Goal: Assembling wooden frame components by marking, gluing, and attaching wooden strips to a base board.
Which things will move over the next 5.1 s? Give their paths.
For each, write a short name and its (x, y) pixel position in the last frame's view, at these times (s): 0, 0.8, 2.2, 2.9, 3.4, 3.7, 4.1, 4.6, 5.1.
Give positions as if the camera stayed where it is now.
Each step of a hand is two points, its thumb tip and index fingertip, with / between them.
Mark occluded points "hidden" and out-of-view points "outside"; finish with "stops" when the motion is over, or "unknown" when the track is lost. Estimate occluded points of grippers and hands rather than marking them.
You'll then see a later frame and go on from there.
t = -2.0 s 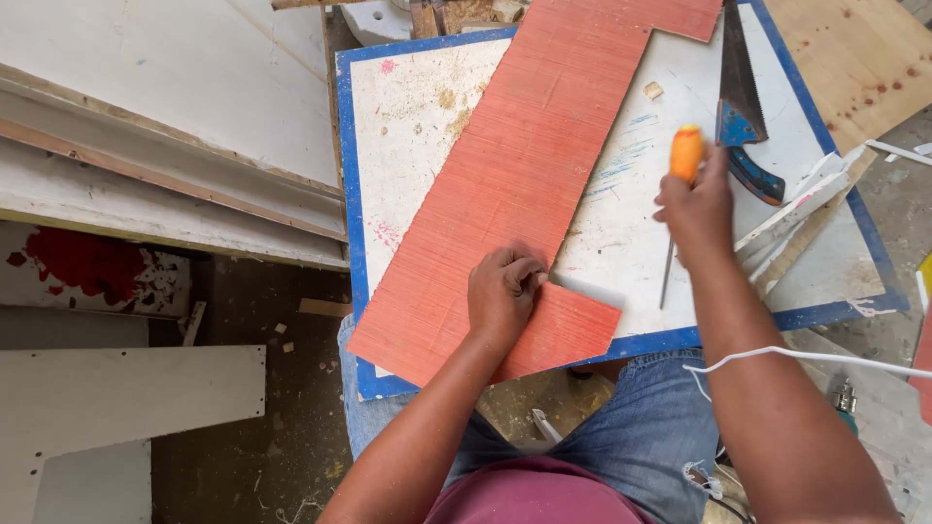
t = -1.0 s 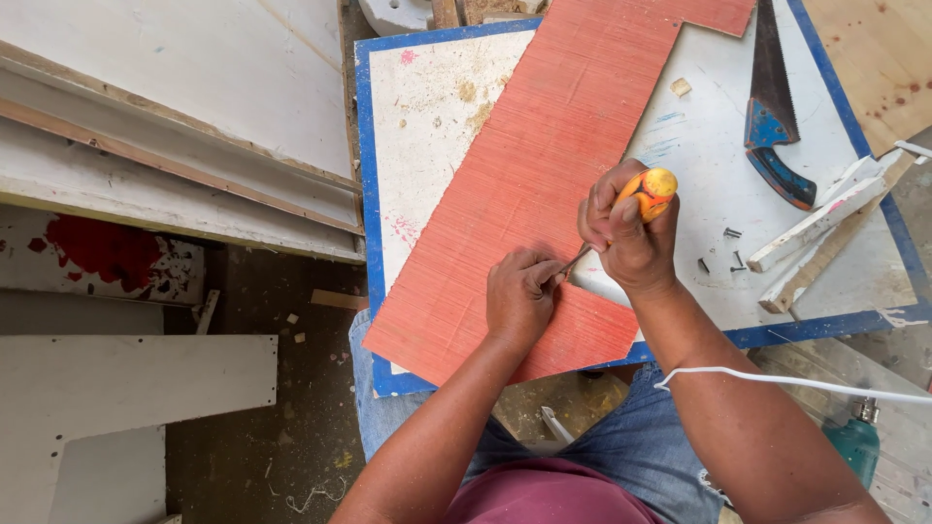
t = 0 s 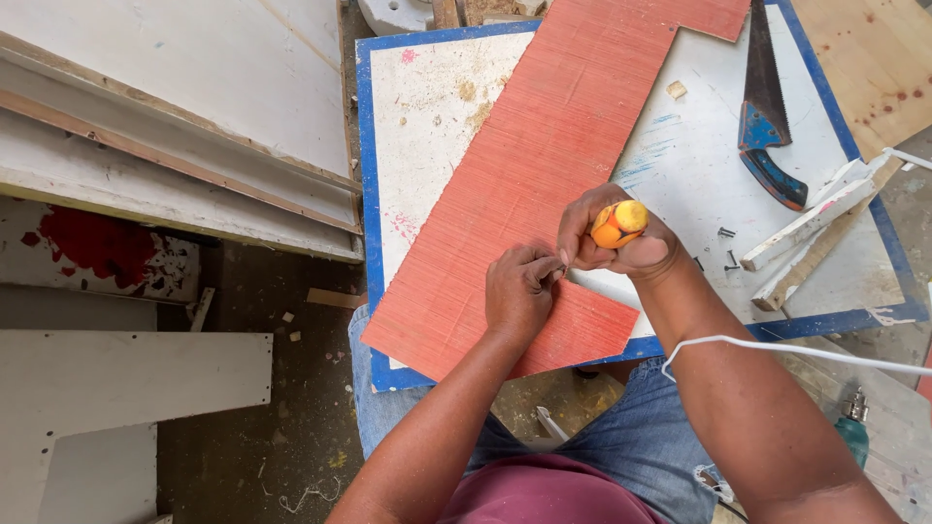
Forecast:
orange-handled screwdriver: (607, 231) (576, 228) (584, 237) (577, 242) (594, 230) (587, 264) (579, 249) (584, 236) (609, 226)
right hand: (663, 256)/(571, 256) (578, 250)/(563, 194) (619, 226)/(557, 187) (599, 233)/(546, 206) (589, 223)/(600, 193) (631, 230)/(576, 219) (591, 251)/(568, 236) (581, 238)/(594, 219) (584, 242)/(607, 205)

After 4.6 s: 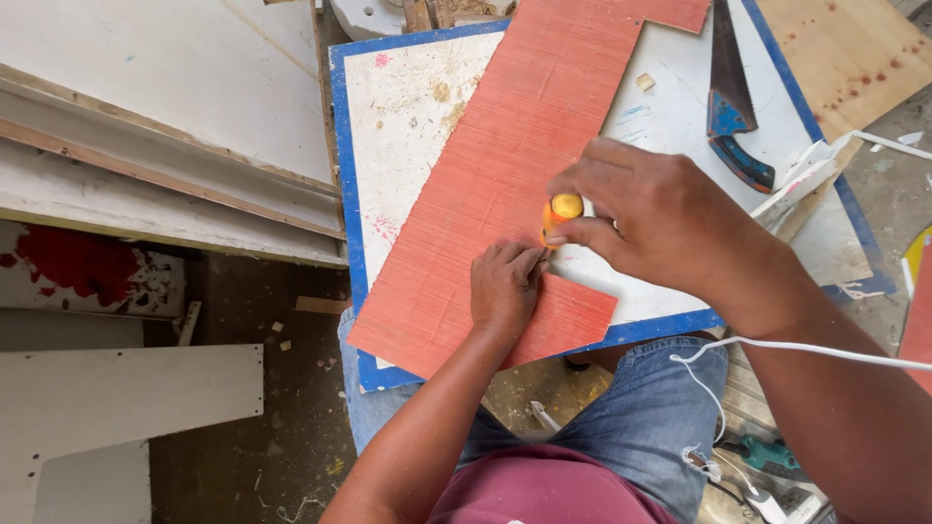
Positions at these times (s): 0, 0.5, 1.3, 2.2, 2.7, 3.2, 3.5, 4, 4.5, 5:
orange-handled screwdriver: (556, 221) (580, 210) (581, 214) (578, 209) (584, 220) (573, 218) (581, 178) hidden hidden hidden
left hand: (544, 261)/(545, 258) (544, 263)/(543, 260) (545, 267)/(543, 263) (549, 272)/(543, 263) (539, 269)/(538, 268) (601, 212)/(594, 195) (587, 213)/(582, 199) (607, 210)/(603, 200) (607, 218)/(602, 212) (603, 220)/(606, 214)
right hand: (553, 223)/(564, 204) (558, 228)/(577, 191) (550, 216)/(567, 203) (554, 212)/(582, 193) (544, 256)/(522, 241) (541, 264)/(499, 246) (552, 138)/(541, 113) (526, 144)/(495, 124) (526, 162)/(497, 137) (560, 145)/(530, 115)

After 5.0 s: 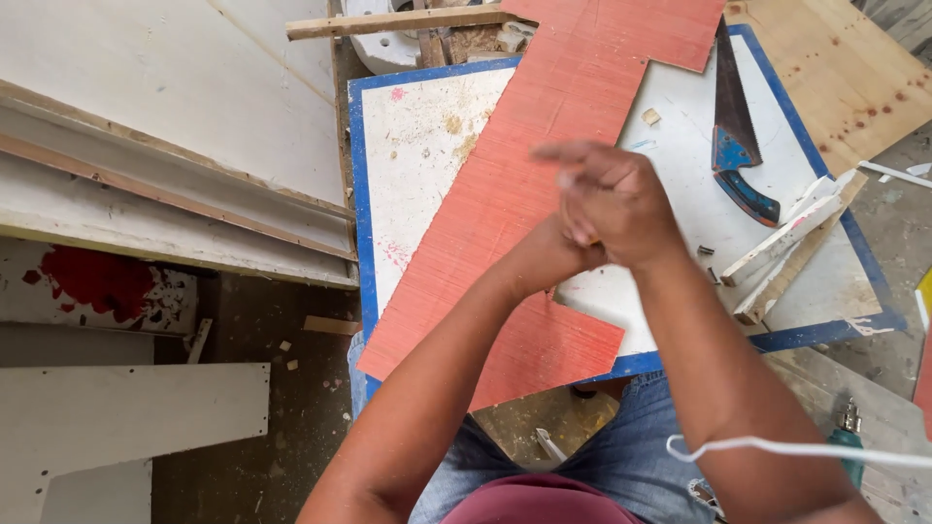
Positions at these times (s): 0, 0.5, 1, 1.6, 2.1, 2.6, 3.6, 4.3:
orange-handled screwdriver: hidden hidden (566, 236) hidden hidden (585, 224) (599, 229) (573, 236)
left hand: (606, 253)/(609, 247) (596, 264)/(593, 260) (590, 247)/(577, 245) (593, 257)/(577, 258) (596, 250)/(591, 261) (602, 257)/(592, 247) (607, 296)/(612, 277) (602, 249)/(590, 254)
right hand: (563, 185)/(535, 156) (540, 197)/(515, 175) (562, 164)/(540, 147) (581, 167)/(561, 155) (578, 166)/(554, 150) (534, 221)/(536, 234) (547, 240)/(528, 215) (582, 157)/(558, 145)

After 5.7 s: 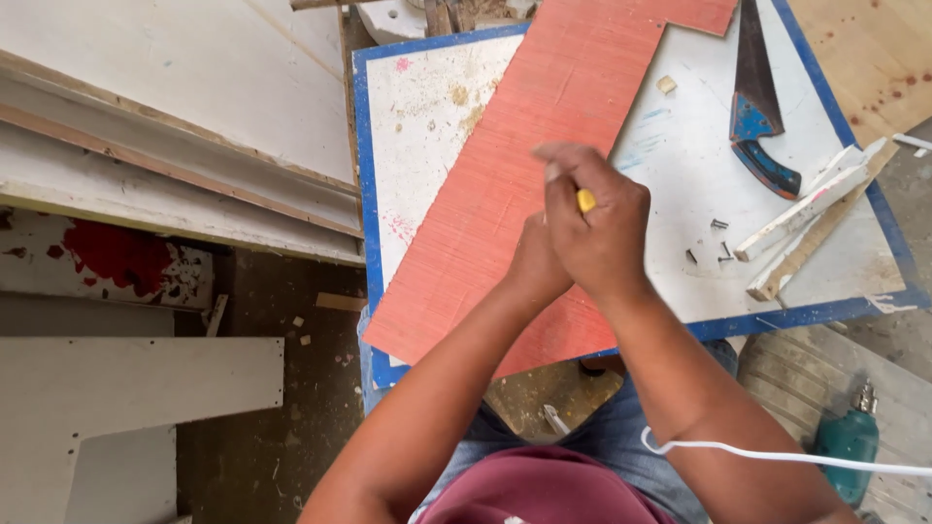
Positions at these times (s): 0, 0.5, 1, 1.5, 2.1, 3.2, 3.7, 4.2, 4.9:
orange-handled screwdriver: (584, 202) (589, 199) (593, 196) (579, 208) (590, 198) (568, 226) (592, 226) (540, 236) (574, 219)
left hand: (594, 217)/(582, 218) (599, 241)/(588, 236) (592, 244)/(588, 249) (601, 244)/(596, 247) (593, 235)/(583, 248) (624, 303)/(627, 298) (612, 276)/(601, 279) (615, 289)/(608, 281) (578, 280)/(559, 277)
right hand: (560, 168)/(535, 152) (563, 153)/(535, 138) (558, 171)/(535, 150) (532, 215)/(507, 184) (539, 212)/(509, 182) (527, 251)/(481, 241) (546, 255)/(502, 227) (536, 174)/(505, 151) (536, 252)/(495, 232)

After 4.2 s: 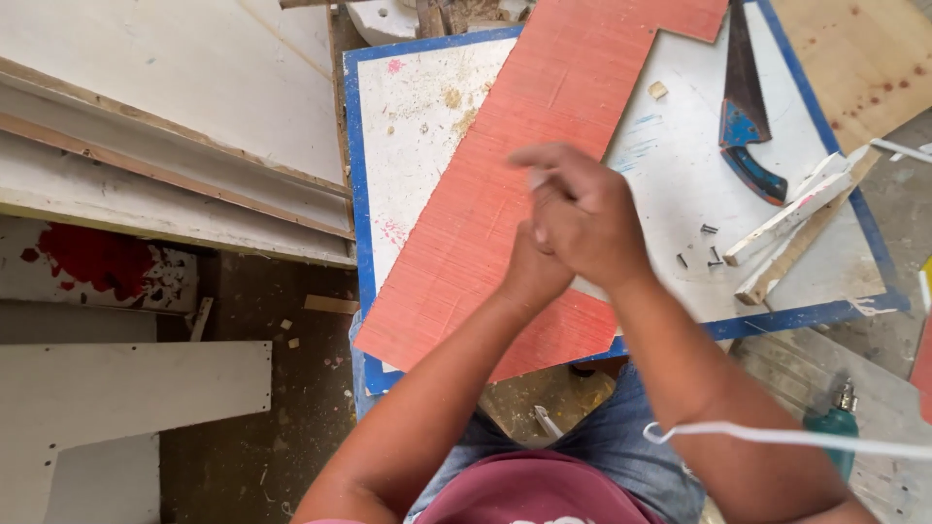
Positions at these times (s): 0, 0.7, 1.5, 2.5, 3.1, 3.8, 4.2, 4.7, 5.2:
orange-handled screwdriver: (542, 242) (576, 225) (567, 211) (554, 253) (562, 232) (570, 230) (566, 227) (561, 223) (577, 245)
left hand: (615, 294)/(608, 285) (577, 284)/(558, 280) (614, 249)/(588, 246) (534, 299)/(522, 286) (614, 282)/(606, 263) (599, 283)/(609, 257) (608, 275)/(611, 254) (614, 279)/(619, 262) (598, 276)/(604, 264)
right hand: (540, 181)/(510, 157) (540, 261)/(499, 240) (530, 248)/(491, 237) (552, 191)/(525, 173) (527, 268)/(498, 274) (542, 269)/(509, 270) (605, 169)/(582, 151) (525, 242)/(490, 240) (534, 273)/(497, 246)

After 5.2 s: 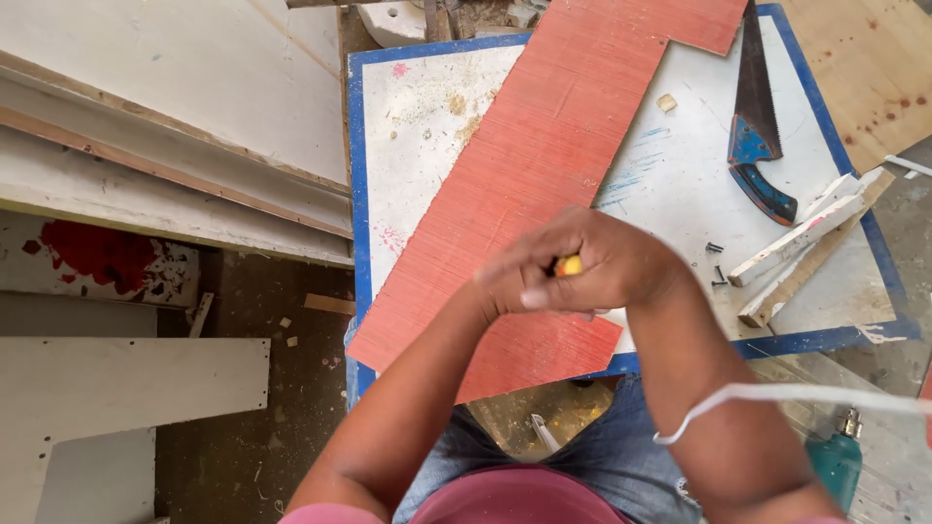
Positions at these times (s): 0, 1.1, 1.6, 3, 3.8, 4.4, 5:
orange-handled screwdriver: (568, 266) (573, 236) (574, 252) (591, 242) (588, 305) (783, 299) (626, 275)
red notched plywood board: (532, 169) (532, 169) (532, 169) (532, 169) (532, 169) (533, 177) (513, 188)
small dark screw: hidden hidden hidden hidden hidden (533, 285) (474, 297)
left hand: (591, 295)/(597, 283) (585, 251)/(583, 243) (595, 279)/(598, 255) (544, 283)/(542, 262) (566, 310)/(574, 280) (514, 370)/(553, 325) (434, 395)/(493, 362)
right hand: (520, 298)/(481, 270) (527, 260)/(495, 260) (523, 283)/(491, 263) (533, 248)/(507, 241) (540, 291)/(556, 275) (750, 289)/(789, 281) (634, 341)/(601, 333)

